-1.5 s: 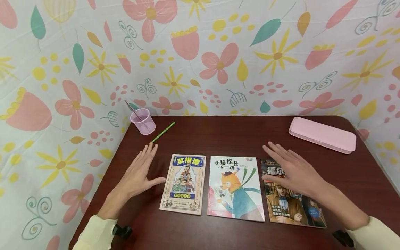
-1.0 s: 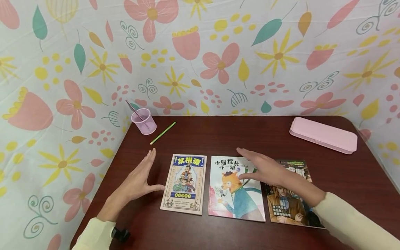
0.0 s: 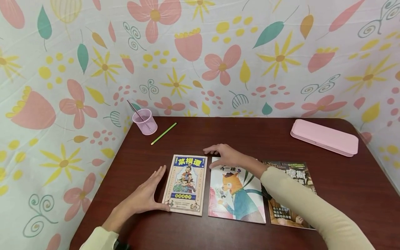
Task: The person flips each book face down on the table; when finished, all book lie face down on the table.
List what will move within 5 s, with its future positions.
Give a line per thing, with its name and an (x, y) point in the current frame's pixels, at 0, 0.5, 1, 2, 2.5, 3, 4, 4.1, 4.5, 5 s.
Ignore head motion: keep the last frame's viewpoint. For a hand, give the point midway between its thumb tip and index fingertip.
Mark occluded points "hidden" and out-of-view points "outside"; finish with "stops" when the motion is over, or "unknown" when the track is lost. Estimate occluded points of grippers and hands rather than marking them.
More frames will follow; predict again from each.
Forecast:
small beige book with a blue title banner: (185, 184) (185, 184) (185, 183) (185, 180) (185, 177) (181, 167) (180, 157) (180, 156) (182, 153) (184, 157)
left hand: (175, 187) (177, 190) (178, 190) (177, 188) (174, 186) (170, 182) (162, 173) (161, 171) stops
right hand: (213, 159) (209, 160) (209, 161) (210, 160) (211, 157) (211, 149) (214, 143) stops

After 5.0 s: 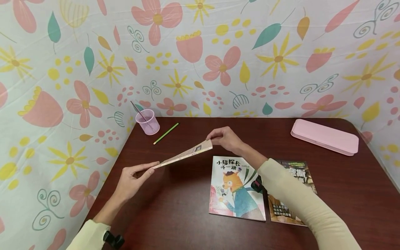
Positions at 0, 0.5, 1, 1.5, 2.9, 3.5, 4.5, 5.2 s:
small beige book with a blue title banner: (185, 155) (188, 163) (189, 167) (189, 169) (189, 170) (190, 170) (187, 172) (183, 174)
left hand: (162, 167) (167, 179) (175, 190) (179, 195) (174, 164) (179, 164) (178, 170) (175, 174)
right hand: (214, 141) (209, 144) (208, 144) (206, 144) (212, 152) (218, 165) (216, 162) (212, 159)

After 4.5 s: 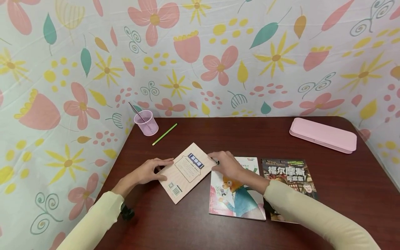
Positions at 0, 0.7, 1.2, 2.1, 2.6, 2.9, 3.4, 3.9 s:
small beige book with a blue title banner: (186, 172) (182, 174) (182, 177) (184, 180) stops
left hand: (177, 170) (174, 174) (175, 176) (176, 178) (177, 178) (177, 178) (175, 166) (183, 147)
right hand: (216, 162) (211, 159) (210, 157) (209, 157) (210, 158) (211, 157) (219, 152) (240, 153)

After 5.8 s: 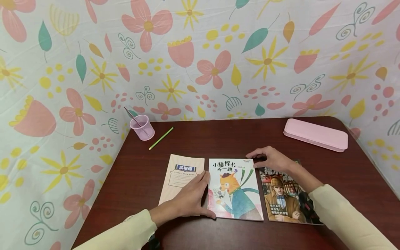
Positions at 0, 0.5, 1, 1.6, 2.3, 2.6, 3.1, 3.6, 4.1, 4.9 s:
white picture book with an orange cat on the cover: (234, 187) (234, 188) (234, 187) (234, 186) (233, 184) (232, 180) (230, 176) (228, 167) (225, 154) (226, 153)
left hand: (220, 194) (221, 197) (222, 197) (221, 196) (218, 192) (217, 190) (219, 192) (213, 184) (206, 172) (200, 170)
right hand: (256, 162) (256, 162) (255, 162) (254, 162) (255, 162) (256, 161) (255, 155) (258, 148) (261, 138) (261, 134)

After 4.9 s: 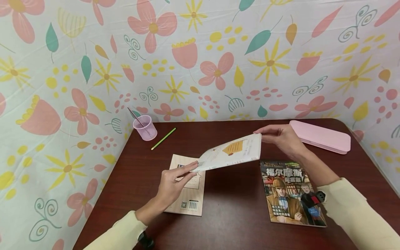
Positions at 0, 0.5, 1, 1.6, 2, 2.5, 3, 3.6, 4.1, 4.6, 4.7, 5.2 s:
white picture book with an orange cat on the cover: (229, 153) (233, 162) (240, 171) (241, 173) (240, 174) (241, 177) (241, 182) stops
left hand: (203, 170) (210, 183) (220, 197) (228, 204) (229, 205) (231, 207) (237, 213) (234, 198) (227, 176) (220, 170) (220, 172) (220, 176)
right hand: (263, 135) (260, 140) (257, 142) (257, 143) (255, 145) (253, 146) (249, 148) (250, 149) (260, 163) (272, 174) stops

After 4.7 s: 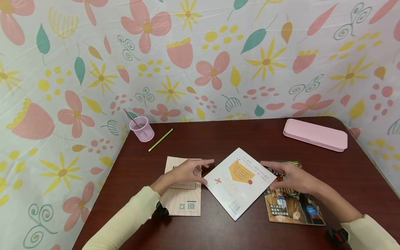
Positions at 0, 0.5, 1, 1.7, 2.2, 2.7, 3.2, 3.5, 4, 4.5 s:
left hand: (217, 172) (218, 177) (218, 179) (217, 184) (217, 191) (216, 197) (217, 200) (217, 202) (217, 203) (209, 187)
right hand: (271, 174) (271, 175) (270, 174) (266, 169) (262, 166) (257, 163) stops

